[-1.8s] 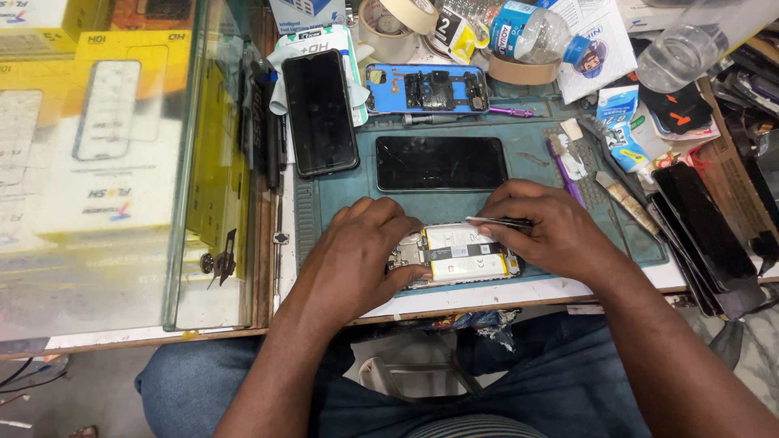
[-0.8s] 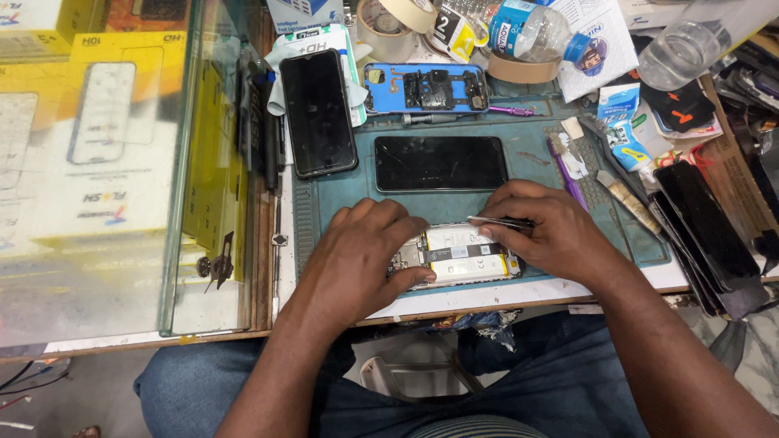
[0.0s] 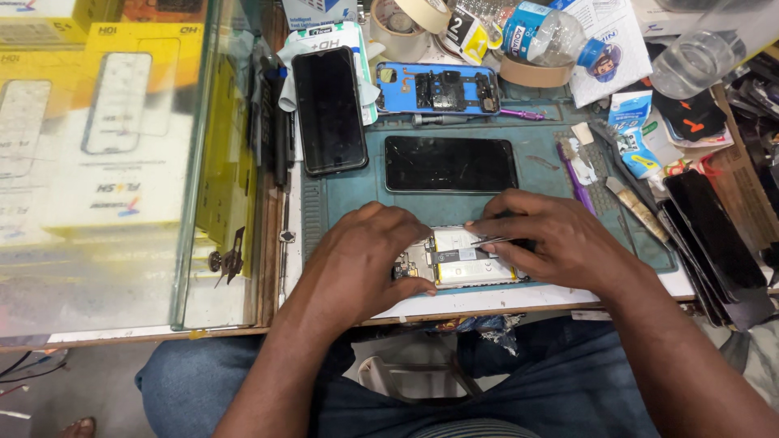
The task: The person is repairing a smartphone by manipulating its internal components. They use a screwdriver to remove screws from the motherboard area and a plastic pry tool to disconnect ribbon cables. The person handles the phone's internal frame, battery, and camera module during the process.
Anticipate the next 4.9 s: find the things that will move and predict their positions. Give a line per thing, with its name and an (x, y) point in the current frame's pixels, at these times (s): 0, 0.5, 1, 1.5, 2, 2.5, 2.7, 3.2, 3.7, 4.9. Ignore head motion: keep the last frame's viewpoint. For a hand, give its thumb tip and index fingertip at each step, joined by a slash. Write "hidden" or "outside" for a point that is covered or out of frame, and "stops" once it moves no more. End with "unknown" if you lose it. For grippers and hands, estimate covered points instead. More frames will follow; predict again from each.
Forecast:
metal tweezers: (499, 241) (482, 241) (467, 242) (460, 247) (473, 246) (475, 245) (475, 245) (478, 241) (519, 221) (496, 227)
left hand: (426, 296)/(425, 234) (423, 300)/(419, 222) (423, 303)/(418, 226) (424, 299)/(417, 227) (423, 288)/(418, 230) (425, 288)/(418, 231) (425, 290)/(419, 235) (425, 290)/(422, 232) (431, 302)/(418, 229) (447, 289)/(428, 233)
right hand: (490, 252)/(471, 230) (469, 255)/(450, 230) (457, 255)/(438, 231) (456, 260)/(438, 232) (456, 259)/(439, 229) (456, 261)/(444, 233) (456, 262)/(446, 233) (456, 255)/(446, 230) (502, 233)/(497, 214) (484, 243)/(485, 227)

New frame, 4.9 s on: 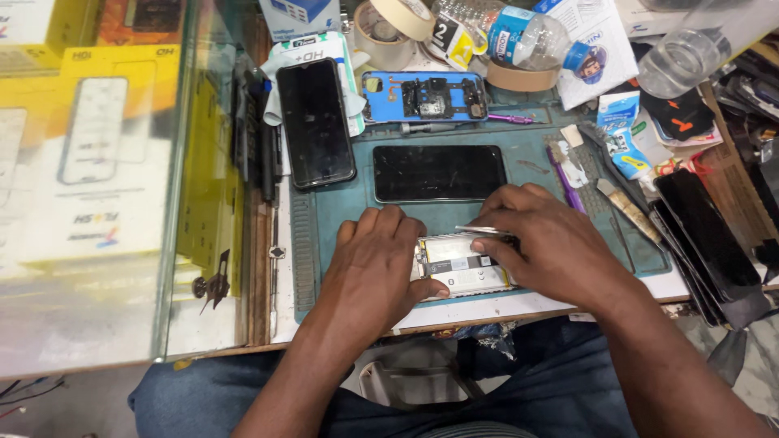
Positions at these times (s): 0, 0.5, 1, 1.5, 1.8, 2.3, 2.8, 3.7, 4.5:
metal tweezers: (488, 231) (518, 226) (528, 241) (527, 243) stops
left hand: (441, 296)/(420, 240) (448, 306)/(432, 243) (442, 269)/(440, 250) (431, 272)/(439, 260) (428, 275)/(437, 262) (428, 275)/(433, 266) (424, 273)/(436, 260) (427, 274)/(435, 264) (451, 279)/(423, 239)
right hand: (477, 249)/(477, 231) (486, 260)/(490, 235) (496, 270)/(498, 246) (496, 273)/(501, 250) stops

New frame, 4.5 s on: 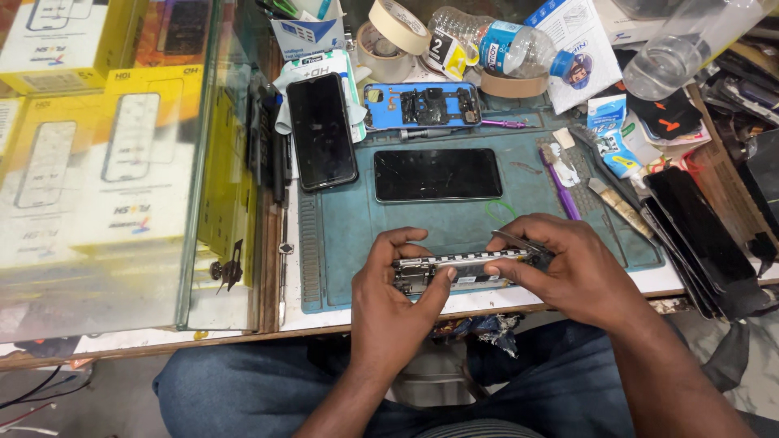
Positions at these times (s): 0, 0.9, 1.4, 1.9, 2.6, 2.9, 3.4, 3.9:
opened smartphone with exposed battery: (460, 269) (461, 266) (437, 264) (447, 288) (454, 297) (455, 301) (457, 303) (461, 310)
metal tweezers: (522, 243) (535, 239) (532, 258) (532, 256) (536, 260) (534, 261) (528, 258) (523, 257)
left hand: (450, 273)/(424, 237) (435, 257)/(419, 221) (448, 265)/(451, 258) (463, 287)/(465, 273) (472, 302)/(474, 291) (474, 304)/(474, 296) (476, 307)/(476, 299) (479, 315)/(476, 305)
right hand: (491, 270)/(500, 248) (492, 263)/(492, 250) (481, 279)/(477, 265) (488, 267)/(480, 260) (491, 267)/(488, 259) (494, 271)/(491, 261) (492, 274)/(491, 267) (498, 288)/(506, 283)

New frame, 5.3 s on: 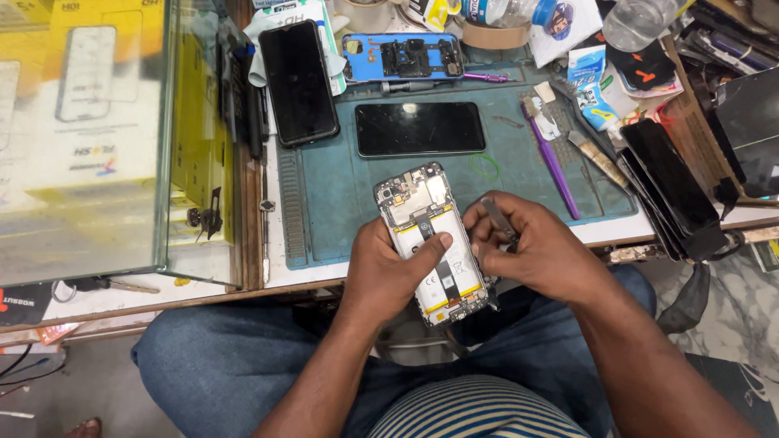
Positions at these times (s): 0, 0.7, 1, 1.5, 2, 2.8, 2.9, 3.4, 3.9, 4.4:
opened smartphone with exposed battery: (431, 245) (424, 241) (422, 239) (406, 226) (409, 223) (431, 233) (430, 228) (420, 202) (428, 197) (426, 197)
metal tweezers: (499, 220) (504, 248) (519, 252) (546, 152) stops
left hand: (447, 239)/(446, 228) (439, 232)/(438, 224) (432, 226)/(432, 220) (413, 217)/(411, 212) (419, 217)/(418, 211) (384, 201)/(389, 190) (384, 204)/(387, 192) (373, 193)/(357, 165) (388, 194)/(365, 174) (386, 197)/(361, 174)
right hand: (473, 253)/(466, 232) (476, 275)/(472, 238) (489, 272)/(487, 236) (545, 163)/(540, 144) (464, 246)/(453, 222) (471, 255)/(457, 241) (471, 245)/(457, 230) (473, 248)/(477, 163) (469, 235)/(481, 157) (471, 236)/(475, 166)

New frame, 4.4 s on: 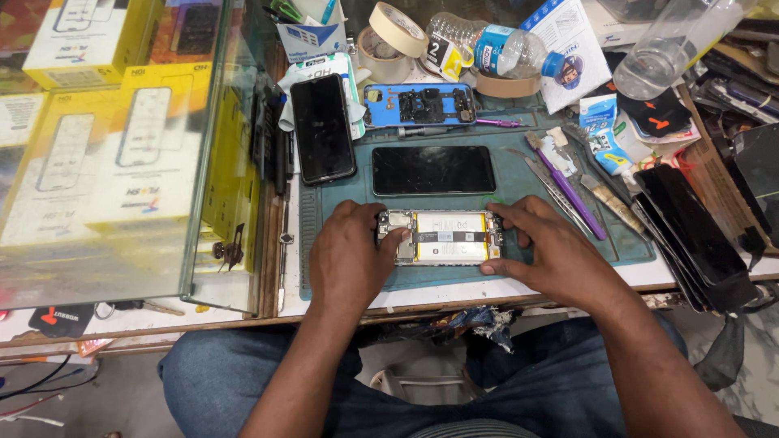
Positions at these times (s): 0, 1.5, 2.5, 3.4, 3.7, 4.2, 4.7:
black plastic motherboard cover: (420, 105) (423, 108) (497, 201) (418, 220) (421, 220) (404, 235) (416, 224)
left hand: (403, 236)/(380, 214) (405, 236)/(382, 215) (403, 232)/(382, 206) (404, 227)/(396, 221) (404, 231)/(403, 227) (393, 225)/(400, 206) (397, 226)/(404, 225)
right hand: (484, 276)/(489, 208) (442, 127)/(442, 89) (509, 191)/(500, 162) (421, 257)/(435, 196) (423, 250)/(430, 192) (437, 237)/(433, 200) (443, 217)/(446, 186)

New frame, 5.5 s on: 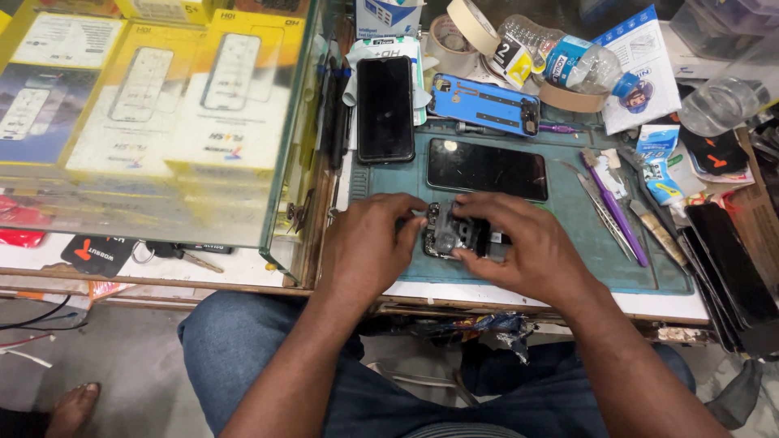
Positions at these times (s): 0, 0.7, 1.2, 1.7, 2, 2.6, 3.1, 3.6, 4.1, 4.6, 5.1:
opened smartphone with exposed battery: (484, 242) (479, 239) (479, 239) (480, 240) (481, 241) (474, 242) (464, 250) (463, 253) (461, 253) (462, 252) (489, 239)
black plastic motherboard cover: (459, 232) (450, 230) (448, 232) (448, 232) (448, 232) (445, 232) (444, 230) (439, 230) (439, 231) (455, 230) (455, 230)
left hand: (421, 220)/(421, 207) (419, 237)/(424, 214) (416, 240)/(420, 214) (418, 240)/(423, 211) (416, 234)/(425, 212) (420, 236)/(424, 215) (427, 241)/(422, 209) (426, 242)/(430, 213) (433, 246)/(428, 213) (434, 242)/(449, 228) (446, 262)/(441, 229)
right hand: (460, 256)/(461, 211) (448, 257)/(442, 222) (451, 260)/(439, 218) (450, 261)/(435, 229) (451, 262)/(436, 230) (450, 264)/(436, 234) (457, 251)/(439, 229) (459, 242)/(454, 235) (458, 252)/(451, 237) (459, 253)/(460, 231) (610, 218)/(606, 208)

